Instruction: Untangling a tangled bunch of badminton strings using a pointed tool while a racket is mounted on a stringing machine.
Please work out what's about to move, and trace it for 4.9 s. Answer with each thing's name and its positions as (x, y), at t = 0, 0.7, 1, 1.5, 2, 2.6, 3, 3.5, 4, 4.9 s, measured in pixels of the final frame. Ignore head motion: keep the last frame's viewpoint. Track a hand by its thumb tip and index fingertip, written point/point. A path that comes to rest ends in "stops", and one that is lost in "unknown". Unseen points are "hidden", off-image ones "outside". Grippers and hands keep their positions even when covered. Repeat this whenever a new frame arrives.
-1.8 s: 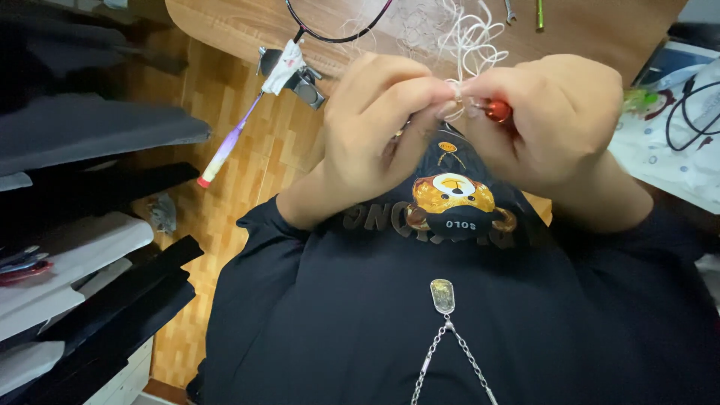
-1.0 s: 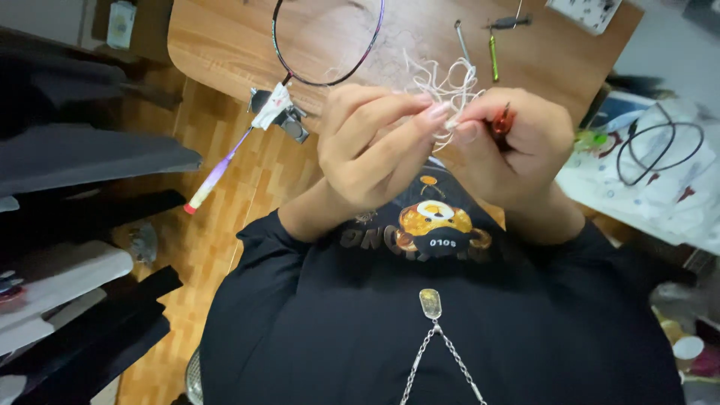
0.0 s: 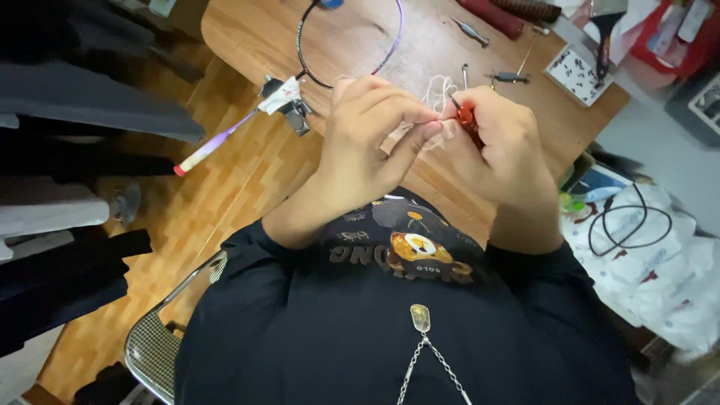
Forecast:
tangled white badminton string: (439, 104) (425, 115) (382, 76) (340, 43) (437, 97) (432, 130) (440, 130) (437, 138) (434, 120) (431, 99)
red-handled awl: (467, 118) (465, 131) (449, 132) (455, 141) (563, 168) (484, 126) (494, 121) (483, 116) (488, 116) (444, 125)
left hand: (438, 127)/(429, 115) (410, 98)/(407, 98) (339, 47)/(350, 55) (310, 20)/(320, 27) (429, 99)/(419, 95) (433, 124)/(426, 111) (433, 125)/(431, 111) (433, 136)/(431, 122) (426, 119)/(422, 113) (420, 110)/(414, 101)
right hand: (450, 119)/(456, 116) (449, 148)/(449, 152) (434, 139)/(439, 146) (441, 147)/(437, 148) (501, 156)/(496, 150) (444, 111)/(452, 110) (458, 124)/(459, 127) (454, 134)/(451, 141) (470, 127)/(451, 109) (450, 123)/(443, 101)

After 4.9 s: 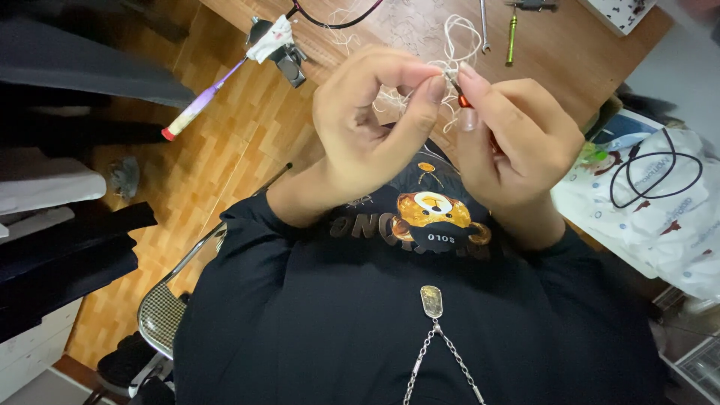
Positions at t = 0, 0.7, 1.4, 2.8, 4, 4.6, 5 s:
tangled white badminton string: (450, 70) (446, 71) (450, 70) (458, 124) (460, 130) (448, 122) (459, 96)
red-handled awl: (465, 102) (462, 109) (466, 117) (522, 138) (523, 139) (511, 148) (477, 128)
left hand: (437, 85)/(429, 75) (430, 93)/(427, 82) (439, 100)/(435, 85) (445, 118)/(450, 120) (450, 126)/(445, 114) (438, 122)/(429, 113) (441, 108)/(433, 97)
right hand: (472, 99)/(466, 74) (467, 100)/(464, 74) (477, 112)/(463, 92) (478, 111)/(489, 110) (475, 129)/(493, 118) (512, 156)/(474, 121) (482, 133)/(486, 115)

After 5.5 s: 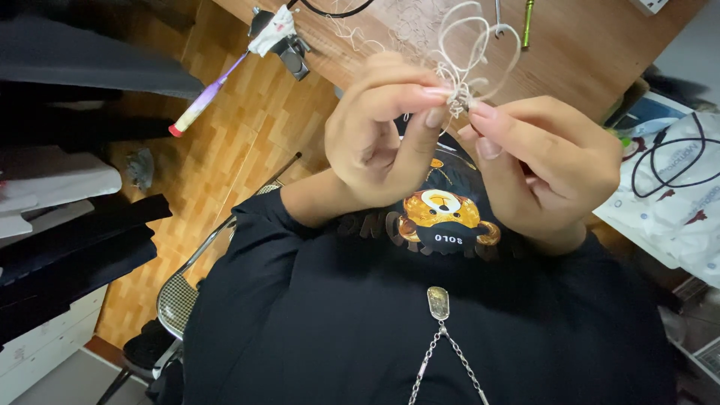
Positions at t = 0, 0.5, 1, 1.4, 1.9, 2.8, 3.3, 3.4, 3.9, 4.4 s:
tangled white badminton string: (462, 81) (466, 86) (479, 79) (491, 42) (446, 5) (443, 26) (438, 42) (442, 44) (450, 67) (470, 81)
red-handled awl: (472, 115) (477, 115) (496, 101) (586, 45) (675, 13) (604, 70) (564, 102) (506, 144) (599, 34) (678, 45)
left hand: (443, 106)/(433, 95) (447, 102)/(439, 88) (462, 85)/(457, 79) (450, 38)/(437, 42) (400, 7)/(391, 9) (412, 33)/(410, 31) (427, 49)/(434, 39) (433, 52)/(437, 48) (424, 72)/(417, 69) (445, 87)/(438, 85)
right hand: (482, 121)/(481, 107) (482, 113)/(488, 97) (495, 106)/(485, 87) (586, 60)/(546, 78) (661, 10)/(649, 10) (606, 20)/(592, 36) (531, 80)/(544, 81) (472, 114)/(482, 109) outside/(574, 15) (717, 0)/(700, 10)

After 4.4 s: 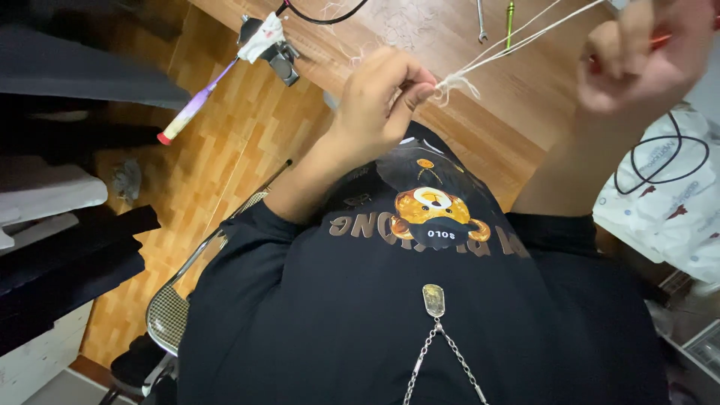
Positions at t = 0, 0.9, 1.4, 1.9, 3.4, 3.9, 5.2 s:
tangled white badminton string: (456, 81) (460, 127) (454, 106) (338, 43) (418, 39) (419, 44) (428, 63)
red-handled awl: (652, 42) outside outside outside (481, 126) (485, 129) (496, 146)
left hand: (431, 87)/(424, 85) (441, 128)/(437, 124) (436, 107)/(435, 107) (322, 37)/(326, 42) (405, 64)/(393, 55) (411, 77)/(402, 71) (410, 90)/(425, 85)
right hand: outside/(671, 7) outside unknown

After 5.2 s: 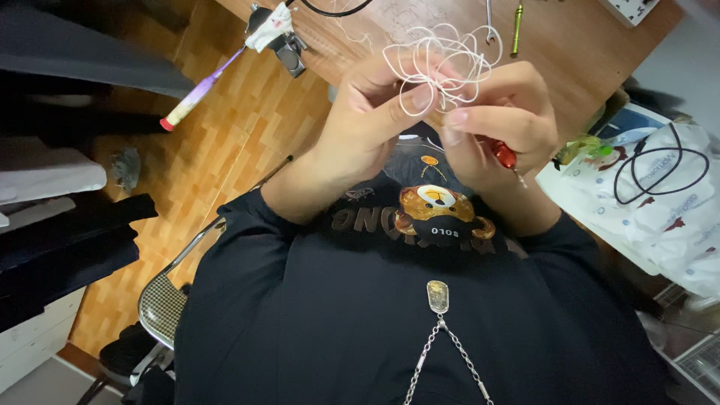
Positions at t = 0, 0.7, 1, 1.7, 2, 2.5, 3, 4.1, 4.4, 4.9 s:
tangled white badminton string: (441, 70) (448, 89) (451, 96) (445, 96) (437, 94) (442, 96) (474, 105) (422, 62) (442, 61) (553, 34)
red-handled awl: (504, 155) (551, 119) (477, 95) (459, 113) (451, 116) (473, 132) (493, 130) (705, 39) (711, 29) (711, 48)
left hand: (422, 96)/(437, 92) (426, 111)/(437, 112) (429, 118)/(442, 113) (432, 126)/(438, 110) (434, 125)/(431, 108) (442, 129)/(440, 114) (445, 122)/(433, 115) (358, 61)/(333, 96) (376, 64)/(348, 99) (383, 39)/(370, 35)
right hand: (441, 116)/(458, 113) (556, 146)/(540, 90) (494, 116)/(483, 88) (479, 126)/(463, 106) (474, 126)/(457, 109) (487, 131)/(470, 113) (499, 134)/(490, 124) outside/(670, 72) outside/(669, 66) unknown

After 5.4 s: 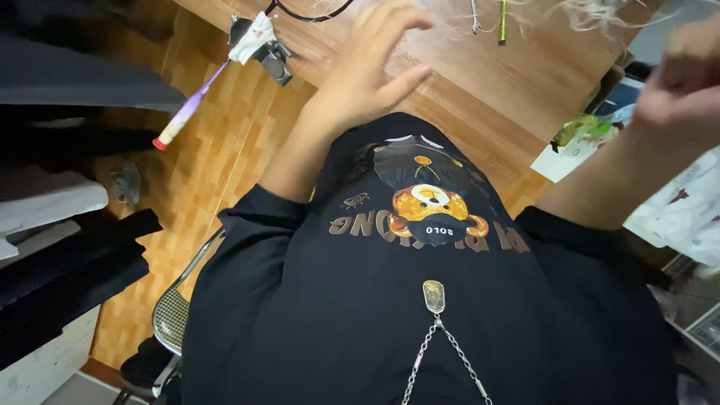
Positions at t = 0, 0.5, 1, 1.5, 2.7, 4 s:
tangled white badminton string: (594, 13) (483, 70) (435, 70) (453, 69) (538, 103) (500, 44)
red-handled awl: (703, 43) (703, 65) (699, 65) (696, 81) (579, 25) hidden
left hand: (427, 70)/(426, 23) (474, 78)/(478, 62) (423, 80)/(437, 61) (422, 72)/(436, 47) (511, 123)/(555, 74) (400, 61)/(398, 63)
right hand: outside/(704, 87) (671, 77)/(669, 82) (668, 72)/(660, 71) (716, 106)/(682, 126) (595, 89)/outside unknown

